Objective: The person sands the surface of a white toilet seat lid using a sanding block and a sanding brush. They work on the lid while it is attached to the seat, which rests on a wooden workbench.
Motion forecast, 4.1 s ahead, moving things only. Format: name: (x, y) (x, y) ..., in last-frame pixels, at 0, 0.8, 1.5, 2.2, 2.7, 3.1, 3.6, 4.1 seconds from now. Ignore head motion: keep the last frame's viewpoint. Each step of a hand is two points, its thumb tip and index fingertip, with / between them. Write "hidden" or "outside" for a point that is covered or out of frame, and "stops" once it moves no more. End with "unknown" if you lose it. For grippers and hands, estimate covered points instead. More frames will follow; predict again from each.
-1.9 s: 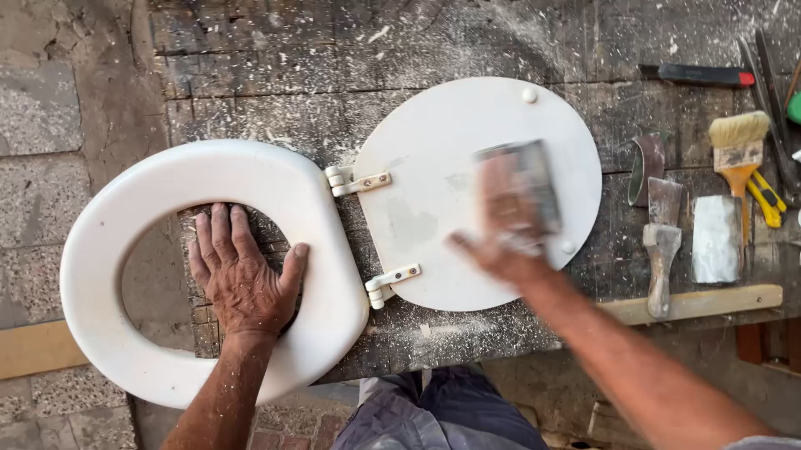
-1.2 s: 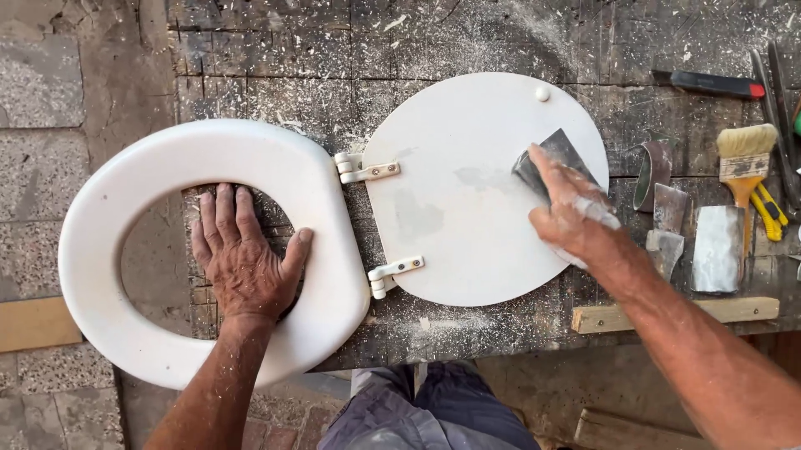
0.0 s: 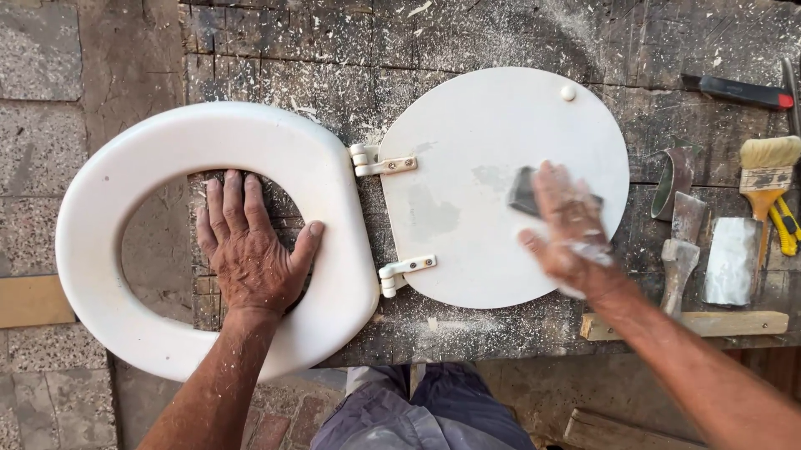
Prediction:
dark gray sandpaper piece: (548, 198) (560, 196) (507, 145) (439, 117) (394, 125) (415, 119) (401, 119) (543, 146)
left hand: (317, 228)/(251, 179) (321, 229)/(250, 182) (387, 266)/(276, 226) stops
right hand: (521, 232)/(540, 170) (528, 254)/(516, 187) (518, 164)/(495, 124) (426, 146)/(426, 105) (394, 143)/(392, 113) (404, 148)/(418, 118) (382, 147)/(404, 112) (520, 159)/(548, 141)

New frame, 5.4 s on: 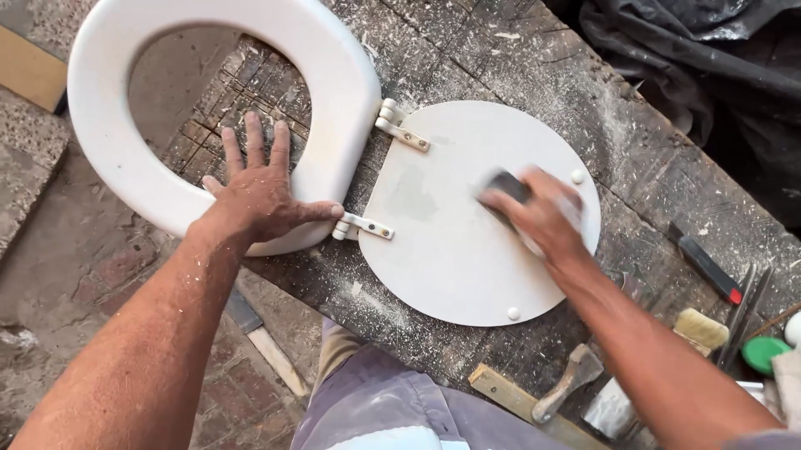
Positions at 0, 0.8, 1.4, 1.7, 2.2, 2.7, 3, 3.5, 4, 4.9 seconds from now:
dark gray sandpaper piece: (508, 195) (421, 167) (406, 139) (430, 190) (423, 173) (412, 167) (461, 208) (408, 204) (390, 213) (396, 201)
right hand: (479, 197)/(516, 196) (396, 171)/(437, 165) (398, 144)/(410, 139) (443, 208)/(423, 187) (429, 186)/(417, 163) (418, 179)/(406, 159) (470, 225)/(456, 202) (399, 199)/(408, 221) (412, 207)/(411, 184) (385, 205)/(410, 235)

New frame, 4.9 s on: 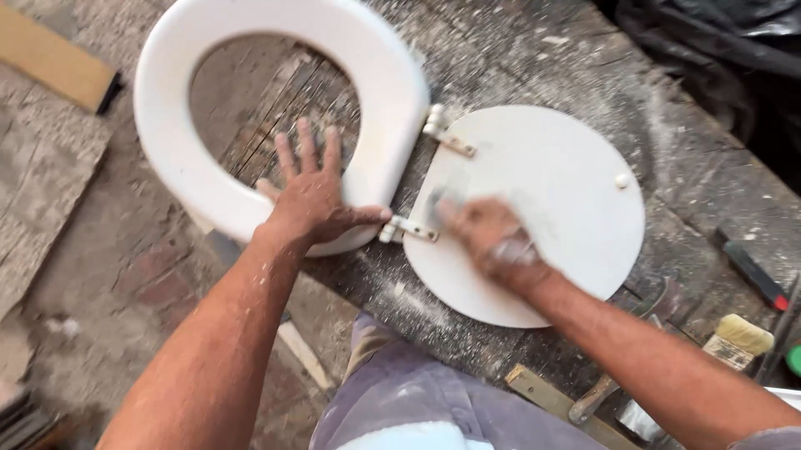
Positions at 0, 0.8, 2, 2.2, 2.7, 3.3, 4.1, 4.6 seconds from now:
dark gray sandpaper piece: (444, 206) (557, 192) (697, 262) (736, 309) (704, 373) (703, 338) (652, 302) (619, 292)
left hand: (393, 216)/(332, 129) (392, 212)/(332, 128) (445, 226)/(434, 154) (533, 259)/(526, 185) (540, 317)/(553, 247) (553, 352)/(555, 277) (481, 351)/(475, 275) (506, 389)/(505, 309)
right hand: (435, 210)/(455, 239) (550, 201)/(552, 193) (685, 250)/(689, 255) (753, 319)/(736, 329) (717, 365)/(727, 363) (729, 336)/(734, 331) (674, 296)/(667, 290) (639, 283)/(629, 275)

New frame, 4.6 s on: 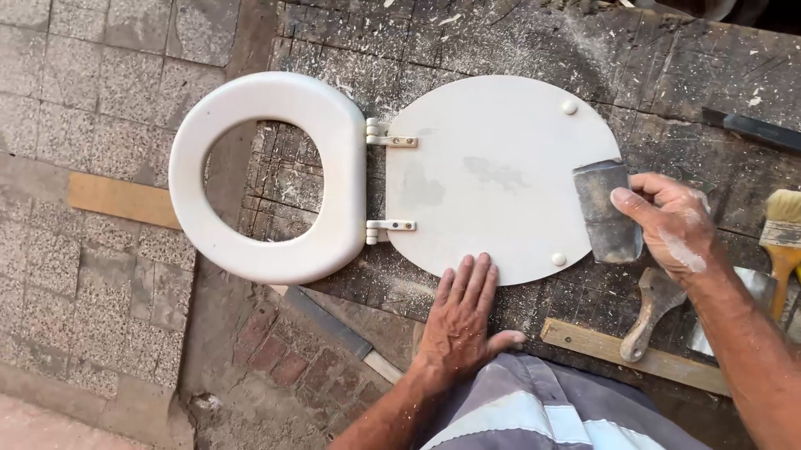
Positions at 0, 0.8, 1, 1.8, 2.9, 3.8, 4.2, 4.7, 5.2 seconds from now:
dark gray sandpaper piece: (607, 211) (455, 238) (499, 263) (496, 224) (722, 225) stops
whitish sanding block: (738, 306) (738, 306) (738, 306) (738, 306) (738, 306) (618, 244) (510, 162) (483, 133) (471, 132)
left hand: (520, 339)/(491, 265) (492, 311)/(450, 252) (426, 281)/(381, 227) (382, 219)/(321, 184) (433, 243)/(393, 202) (354, 212)/(309, 188) (358, 198)/(307, 177) stops
right hand: (618, 195)/(611, 191) (446, 243)/(466, 241) (475, 258)/(504, 255) (503, 235)/(496, 210) (770, 303)/(792, 303) (620, 236)/(626, 207) (495, 162)/(528, 135) (464, 139)/(489, 108) (451, 141)/(484, 115)

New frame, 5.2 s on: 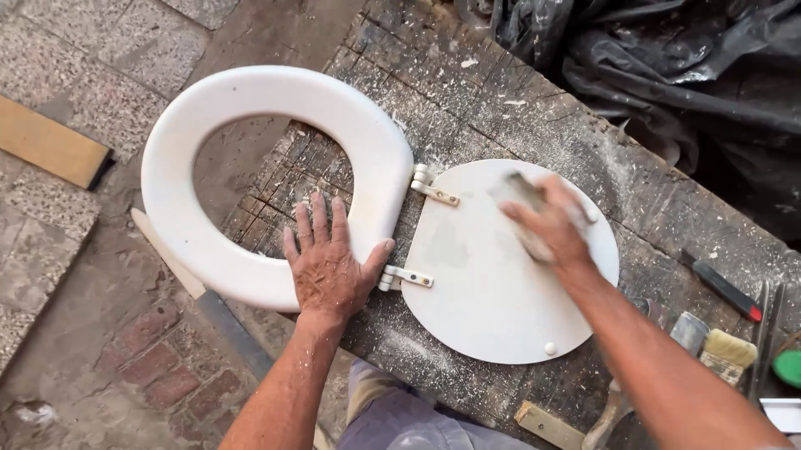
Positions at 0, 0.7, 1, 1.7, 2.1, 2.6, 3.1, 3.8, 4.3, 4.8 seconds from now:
whitish sanding block: (526, 215) (558, 262) (566, 281) (498, 230) (493, 243) (490, 248) (473, 309) (497, 301) (516, 293) (551, 290)
left hand: (393, 246)/(339, 202) (398, 245)/(351, 199) (492, 261)/(469, 204) (381, 235)/(335, 187) (378, 237)/(327, 191) stops
right hand: (491, 212)/(522, 198) (526, 251)/(559, 242) (548, 268)/(576, 267) (478, 211)/(509, 210) (472, 222)/(506, 225) (466, 224)/(499, 232) (454, 290)/(478, 290) (494, 275)/(516, 272) (483, 288)/(500, 290) (523, 281)/(531, 274)

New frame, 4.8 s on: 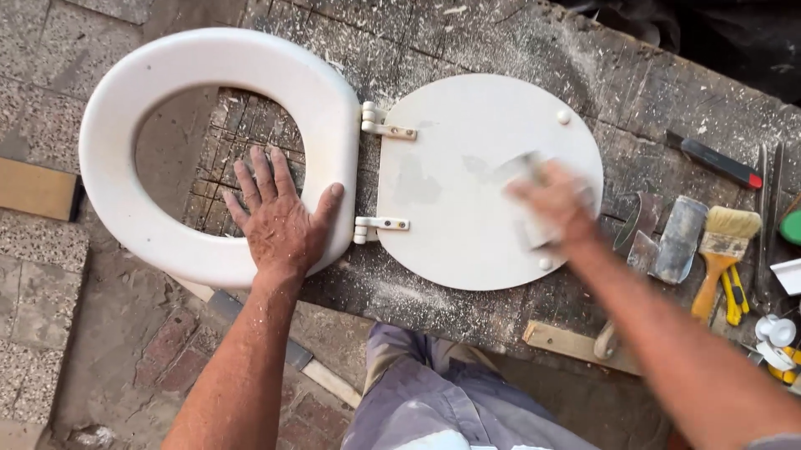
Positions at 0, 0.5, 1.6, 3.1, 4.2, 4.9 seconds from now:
whitish sanding block: (531, 201) (549, 221) (527, 225) (701, 207) stops
wide scraper with worn wooden handle: (632, 281) (632, 281) (632, 281) (661, 310) (544, 161) (493, 113)
left hand: (340, 187)/(276, 152) (340, 187)/(277, 153) (338, 189)/(279, 154) (431, 248)/(408, 214) (327, 154)/(261, 149) (335, 154)/(260, 140)
right hand: (500, 198)/(508, 190) (510, 211)/(531, 211) (502, 207)/(517, 198) (677, 346)/(672, 298) (521, 177)/(524, 180) (459, 122)/(476, 126)

